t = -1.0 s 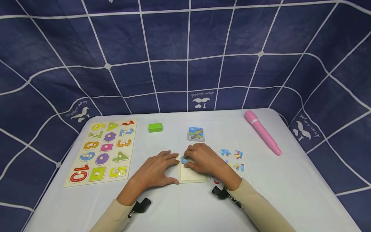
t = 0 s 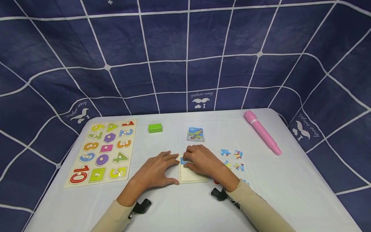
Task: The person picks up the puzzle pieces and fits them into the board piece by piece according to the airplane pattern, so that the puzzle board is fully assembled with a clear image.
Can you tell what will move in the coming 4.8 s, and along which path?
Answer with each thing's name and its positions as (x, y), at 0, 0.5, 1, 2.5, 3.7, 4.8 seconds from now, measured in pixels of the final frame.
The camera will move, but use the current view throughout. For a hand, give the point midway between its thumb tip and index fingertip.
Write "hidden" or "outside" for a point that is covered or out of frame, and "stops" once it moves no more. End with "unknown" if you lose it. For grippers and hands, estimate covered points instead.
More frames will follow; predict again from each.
blue sky edge puzzle piece: (225, 152) (225, 152) hidden (225, 152) (223, 152) (211, 151)
right hand: (181, 165) (185, 162) (198, 155) (221, 154) (221, 154) (209, 153)

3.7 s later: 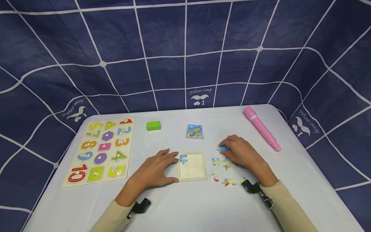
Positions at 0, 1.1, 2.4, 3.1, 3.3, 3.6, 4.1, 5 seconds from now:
blue sky edge puzzle piece: (223, 149) (211, 148) (198, 152) (193, 157) (193, 157) (191, 158) stops
right hand: (220, 151) (208, 150) (195, 155) (189, 160) stops

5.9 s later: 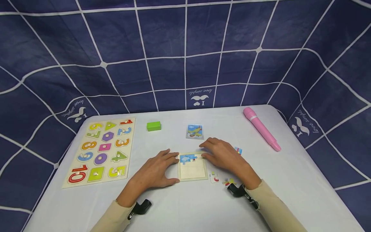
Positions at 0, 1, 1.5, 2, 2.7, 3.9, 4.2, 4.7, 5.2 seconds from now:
airplane tail corner puzzle piece: (238, 151) hidden hidden (238, 152) (238, 152) (226, 150) (223, 149) (215, 151) (210, 153)
right hand: (199, 153) (218, 150) (224, 151) (234, 152) (236, 154) (224, 151) (220, 152) (212, 152) (207, 154)

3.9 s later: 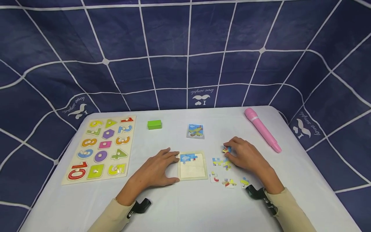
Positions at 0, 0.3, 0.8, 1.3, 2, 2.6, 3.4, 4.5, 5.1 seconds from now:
airplane tail corner puzzle piece: (227, 150) (224, 150) (216, 151) (211, 153) (201, 156) stops
right hand: (224, 152) (221, 152) (213, 152) (207, 154) (199, 158) (197, 160) (196, 161) (201, 159) (211, 158)

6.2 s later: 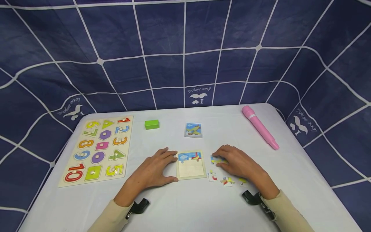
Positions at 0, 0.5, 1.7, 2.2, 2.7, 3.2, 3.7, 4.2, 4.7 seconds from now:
blue and yellow edge puzzle piece: (215, 160) (215, 160) (211, 159) (207, 160) (199, 161) (193, 162) (186, 165) (184, 166) (182, 166)
right hand: (214, 163) (214, 163) (209, 162) (205, 162) (198, 163) (191, 164) (185, 167) (182, 168) (180, 168)

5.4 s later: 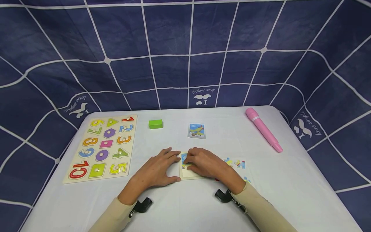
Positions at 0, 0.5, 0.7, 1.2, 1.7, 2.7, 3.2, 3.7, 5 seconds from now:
right hand: (183, 168) (185, 167) (189, 166) (195, 165) (204, 163) (220, 165) (226, 165) (226, 167) (221, 165)

